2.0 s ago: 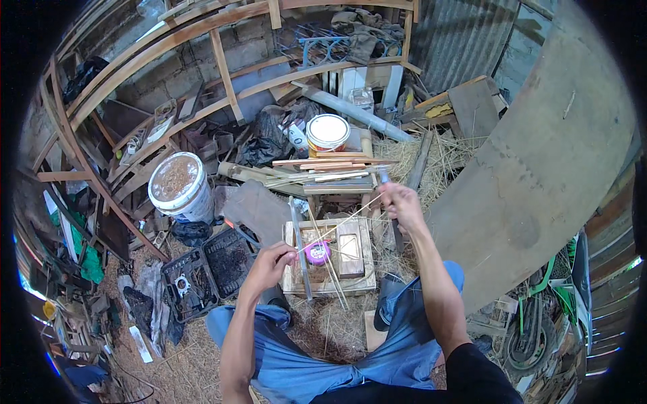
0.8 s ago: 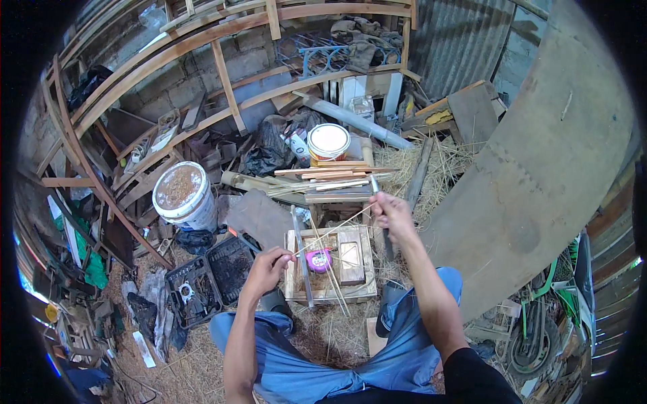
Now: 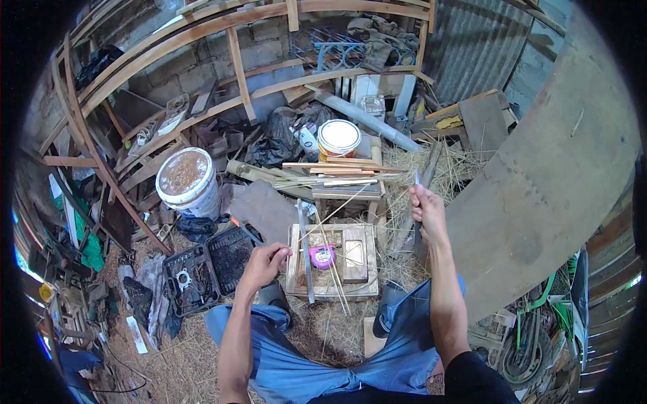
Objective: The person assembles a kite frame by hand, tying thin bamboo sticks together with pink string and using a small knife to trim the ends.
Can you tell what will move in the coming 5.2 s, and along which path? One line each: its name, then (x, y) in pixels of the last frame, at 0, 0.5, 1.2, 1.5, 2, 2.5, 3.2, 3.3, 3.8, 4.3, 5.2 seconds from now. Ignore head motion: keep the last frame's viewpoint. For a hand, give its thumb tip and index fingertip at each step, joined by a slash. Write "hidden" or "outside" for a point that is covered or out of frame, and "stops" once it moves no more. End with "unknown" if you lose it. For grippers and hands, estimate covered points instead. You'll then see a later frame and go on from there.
thin bamboo stick: (319, 223) (342, 235) (341, 232) (347, 232) (340, 228) (350, 246) (350, 246) (351, 246) (329, 229) (334, 242) (341, 249)
small knife with dark handle: (418, 208) (376, 223) (377, 217) (384, 215) (416, 209) (383, 221) (387, 222) (388, 221) (377, 230) (346, 253) (381, 230)
left hand: (287, 248)/(291, 249) (309, 253)/(311, 254) (312, 253)/(313, 251) (314, 255)/(315, 252) (299, 253)/(300, 255) (334, 262)/(337, 263) (336, 269)/(338, 266) (336, 269)/(340, 268) (315, 256)/(314, 252) (320, 260)/(319, 255) (321, 265)/(320, 261)
right hand: (411, 188)/(403, 193) (366, 208)/(360, 216) (367, 207)/(360, 214) (381, 197)/(376, 205) (419, 184)/(409, 184) (373, 205)/(372, 212) (378, 207)/(376, 210) (380, 206)/(376, 209) (369, 213)/(360, 208) (339, 239)/(330, 244) (373, 209)/(366, 220)

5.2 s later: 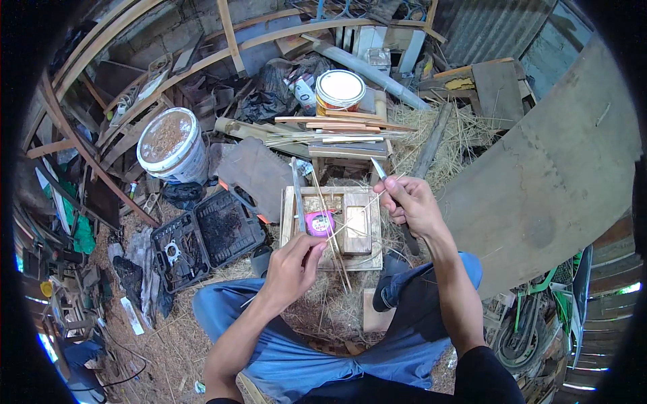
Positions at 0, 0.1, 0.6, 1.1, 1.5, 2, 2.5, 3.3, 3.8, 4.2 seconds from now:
thin bamboo stick: (346, 224) (344, 225) (340, 213) (328, 199) (344, 224) (346, 214) (352, 210) (352, 221) (349, 224) (344, 218)
small knife with dark handle: (395, 202) (398, 197) (347, 235) (426, 192) (365, 223) (397, 206) (429, 186) (435, 184) (380, 204) (410, 203)
left hand: (321, 244)/(320, 239) (319, 244)/(318, 239) (316, 238)/(314, 234) (308, 228)/(309, 227) (328, 239)/(332, 241) (328, 239)/(334, 245) (325, 242)/(333, 247) (331, 246)/(337, 252) (331, 240)/(336, 244) (327, 241)/(332, 245)
right hand: (388, 177)/(377, 189) (402, 169)/(391, 180) (339, 217)/(327, 222) (438, 154)/(412, 161) (354, 202)/(340, 216) (388, 184)/(375, 178) (424, 157)/(403, 159) (440, 147)/(427, 159) (373, 178)/(364, 198) (404, 170)/(383, 172)

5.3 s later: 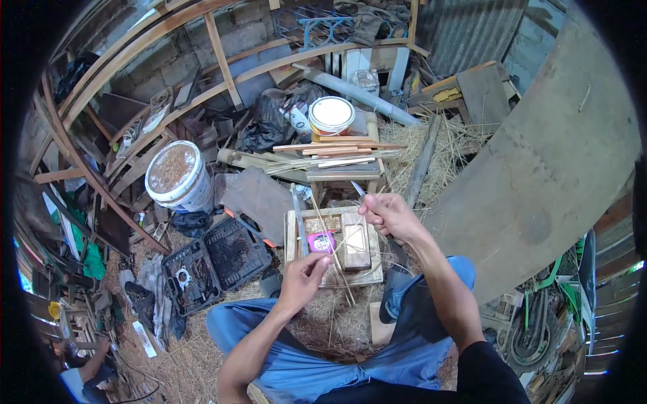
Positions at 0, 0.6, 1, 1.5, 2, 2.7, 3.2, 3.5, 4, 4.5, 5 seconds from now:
thin bamboo stick: (345, 240) (335, 240) (337, 234) (290, 216) (345, 199) (340, 172) (376, 191) (370, 207) (363, 189) (368, 198) (370, 204)
small knife with dark handle: (377, 215) (359, 236) (422, 188) (346, 243) (392, 195) (367, 213) (357, 222) (399, 198) (360, 225) (356, 236) (382, 215)
left hand: (327, 258)/(330, 259) (321, 256)/(321, 255) (326, 256)/(330, 257) (297, 220)/(299, 219) (268, 221)/(267, 220) (311, 234)/(313, 233) (327, 248)/(330, 250) (315, 251)/(318, 254) (317, 248)/(322, 253) (324, 254)/(329, 261) (321, 257)/(325, 264)
right hand: (364, 195)/(360, 211) (343, 217)/(334, 224) (410, 166)/(407, 175) (329, 243)/(333, 245) (376, 190)/(375, 185) (357, 208)/(348, 202) (345, 216)/(339, 227) (388, 179)/(378, 186) (342, 215)/(332, 221) (340, 225)/(334, 238) (366, 194)/(363, 206)

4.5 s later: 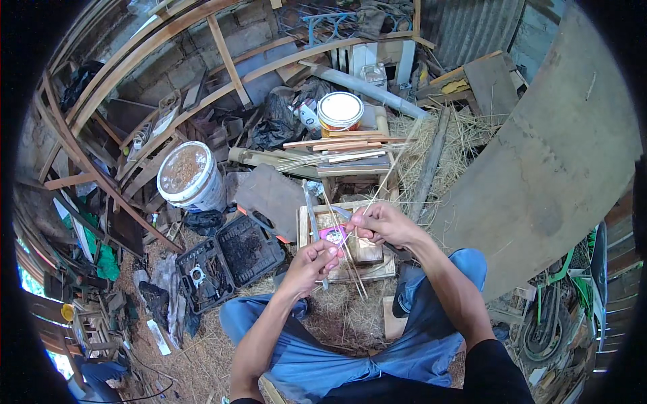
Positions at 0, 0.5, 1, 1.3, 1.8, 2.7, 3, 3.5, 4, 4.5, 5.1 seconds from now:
thin bamboo stick: (379, 190) (382, 196) (369, 188) (383, 191) (371, 196) (370, 201) (381, 182) (378, 190) (378, 194) (366, 202) (348, 181)
small knife with dark handle: (368, 227) (394, 207) (357, 230) (382, 211) (426, 187) (400, 196) (363, 227) (370, 218) (385, 205) (412, 189) (429, 178)
left hand: (337, 246)/(342, 253) (334, 249)/(338, 256) (332, 242)/(334, 245) (327, 245)/(330, 248) (312, 245)/(312, 246) (308, 245)/(309, 241) (323, 237)/(322, 234) (323, 242)/(321, 238) (318, 243)/(317, 241) (304, 246)/(302, 244) (282, 237)/(282, 238)
right hand: (352, 217)/(346, 230) (377, 186)/(375, 198) (349, 210)/(340, 221) (368, 195)/(362, 209) (415, 158)/(406, 166) (388, 177)/(381, 189) (355, 203)/(345, 208) (354, 204)/(349, 212) (370, 188)/(366, 199) (400, 167)/(395, 176) (414, 158)/(417, 149)

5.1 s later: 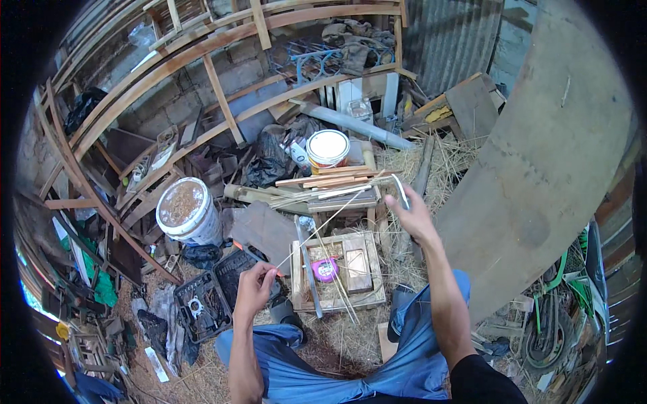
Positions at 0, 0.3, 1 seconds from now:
thin bamboo stick: (333, 216) (348, 225) (358, 227)
small knife with dark handle: (407, 208) (405, 211) (380, 227)
left hand: (274, 269)/(274, 270) (288, 274)/(288, 275) (330, 281)/(332, 280)
right hand: (392, 191)/(396, 182) (395, 187)/(390, 186) (366, 213)/(367, 216)

